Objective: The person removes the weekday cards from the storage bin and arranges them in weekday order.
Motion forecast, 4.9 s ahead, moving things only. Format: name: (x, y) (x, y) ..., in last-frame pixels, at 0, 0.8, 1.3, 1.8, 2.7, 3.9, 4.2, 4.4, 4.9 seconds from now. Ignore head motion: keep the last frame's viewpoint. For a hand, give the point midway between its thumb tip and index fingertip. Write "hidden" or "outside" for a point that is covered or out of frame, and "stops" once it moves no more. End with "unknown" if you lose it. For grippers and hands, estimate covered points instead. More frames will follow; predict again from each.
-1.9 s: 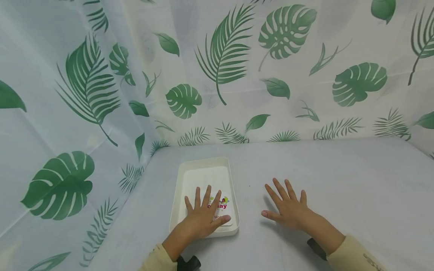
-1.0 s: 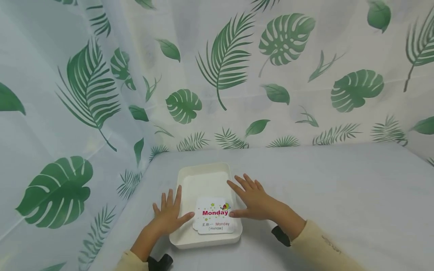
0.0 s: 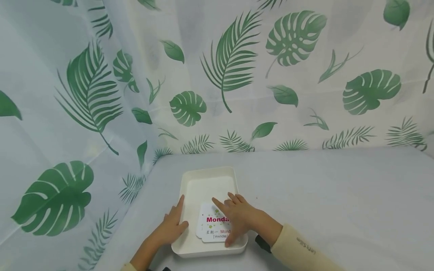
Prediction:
Monday card: (218, 223) (217, 228) (216, 225) (215, 223) (225, 201) (253, 188) (255, 188) (256, 189) (257, 193)
right hand: (225, 220) (223, 222) (224, 225) (222, 222) (234, 206) (262, 193) (264, 192) (264, 193) (265, 198)

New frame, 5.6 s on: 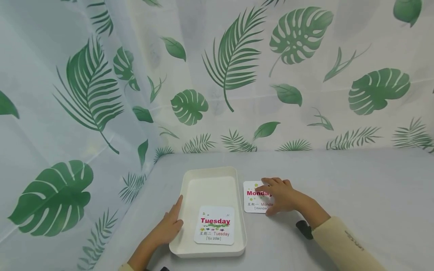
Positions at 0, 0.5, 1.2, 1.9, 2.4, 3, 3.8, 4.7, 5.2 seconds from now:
right hand: (268, 201) (267, 202) (267, 202) (269, 204) (269, 205) (244, 190) (225, 222) stops

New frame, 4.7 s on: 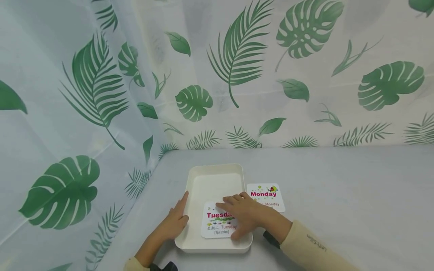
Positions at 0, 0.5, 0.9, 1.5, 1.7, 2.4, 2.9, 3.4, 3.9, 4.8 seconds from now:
Tuesday card: (221, 219) (221, 216) (222, 218) (219, 205) (223, 202) (222, 221) (222, 224) (222, 230) (222, 224) (220, 215)
right hand: (231, 219) (230, 217) (231, 217) (229, 209) (232, 207) (228, 216) (230, 224) (228, 218) stops

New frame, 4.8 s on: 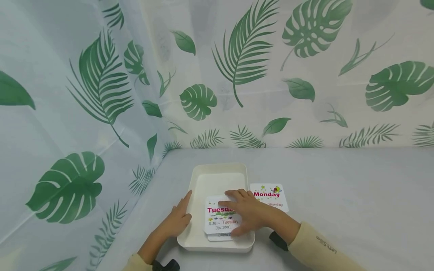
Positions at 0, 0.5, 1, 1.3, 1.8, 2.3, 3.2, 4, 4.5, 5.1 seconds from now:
Tuesday card: (222, 214) (245, 192) (302, 198) (306, 199) (309, 199) stops
Wednesday card: (224, 237) (224, 237) (224, 237) (224, 237) (224, 237) (224, 237) (224, 237) (227, 220) (226, 217) (230, 198)
right hand: (232, 217) (256, 202) (311, 205) (316, 205) (318, 206) (319, 205) (238, 213) (236, 218) (235, 217) (247, 205)

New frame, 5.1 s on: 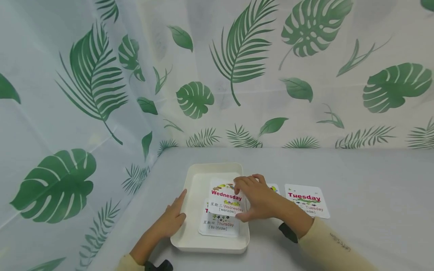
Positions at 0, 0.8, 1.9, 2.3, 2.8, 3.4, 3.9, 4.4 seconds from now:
Wednesday card: (227, 199) (249, 201) (330, 202) (341, 202) (348, 203) (351, 205) stops
right hand: (243, 205) (268, 209) (345, 210) (350, 205) (359, 204) (364, 205) (349, 195) (262, 194)

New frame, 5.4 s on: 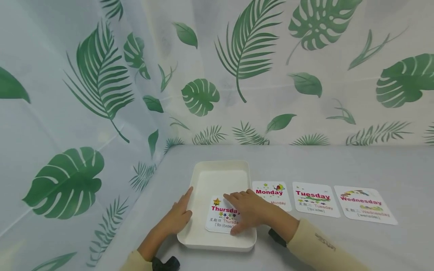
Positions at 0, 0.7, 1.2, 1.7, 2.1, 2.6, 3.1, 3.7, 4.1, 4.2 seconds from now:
Thursday card: (226, 214) (225, 213) (226, 215) (226, 215) (225, 212) (227, 205) (269, 221) (278, 232) stops
right hand: (234, 213) (232, 216) (233, 219) (233, 219) (234, 216) (240, 212) (280, 225) (287, 237) stops

